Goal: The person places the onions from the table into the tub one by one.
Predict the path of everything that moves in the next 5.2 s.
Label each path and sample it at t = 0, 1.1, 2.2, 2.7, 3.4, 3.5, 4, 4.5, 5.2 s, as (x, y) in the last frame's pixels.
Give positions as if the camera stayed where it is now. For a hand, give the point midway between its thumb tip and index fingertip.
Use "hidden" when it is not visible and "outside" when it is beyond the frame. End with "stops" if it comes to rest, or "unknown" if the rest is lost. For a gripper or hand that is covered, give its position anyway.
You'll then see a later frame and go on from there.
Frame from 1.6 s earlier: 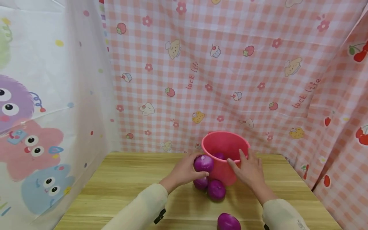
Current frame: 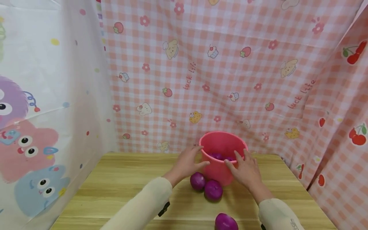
purple onion: (226, 224) (226, 224) (226, 224) (226, 224) (226, 224) (226, 224) (225, 219) (214, 188) (207, 139)
left hand: (205, 152) (198, 201) (202, 210) (202, 211) (215, 213) (218, 215) (222, 217) (214, 185) (208, 139)

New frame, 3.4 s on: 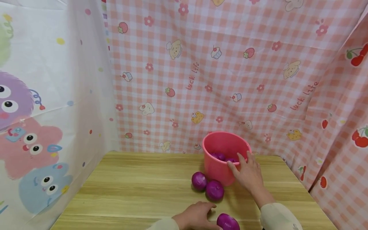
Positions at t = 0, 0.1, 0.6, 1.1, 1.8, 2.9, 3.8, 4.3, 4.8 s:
purple onion: (228, 224) (228, 224) (227, 219) (216, 188) (210, 140) hidden hidden hidden hidden
left hand: (216, 213) (220, 215) (224, 217) (215, 185) (210, 139) (199, 142) (198, 174) (199, 178) (196, 177)

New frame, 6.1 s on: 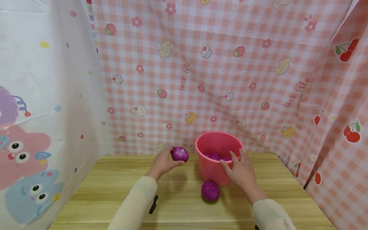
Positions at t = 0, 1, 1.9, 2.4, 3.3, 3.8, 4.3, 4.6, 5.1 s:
purple onion: (179, 155) (196, 139) (221, 151) stops
left hand: (180, 153) (196, 138) (198, 136) (188, 146) (193, 172) (202, 182) (209, 187) (208, 188) (203, 186)

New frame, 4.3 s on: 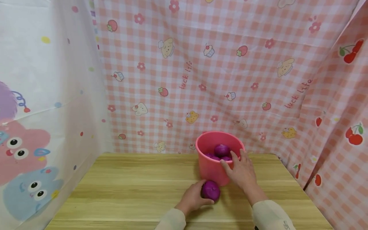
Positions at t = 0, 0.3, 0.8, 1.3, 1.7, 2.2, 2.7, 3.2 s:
purple onion: (210, 191) (210, 191) (204, 188) (194, 178) (187, 162) (186, 147) (198, 137) (209, 147)
left hand: (209, 187) (208, 188) (203, 186) (193, 174) (187, 160) (185, 146) (197, 136) (200, 131)

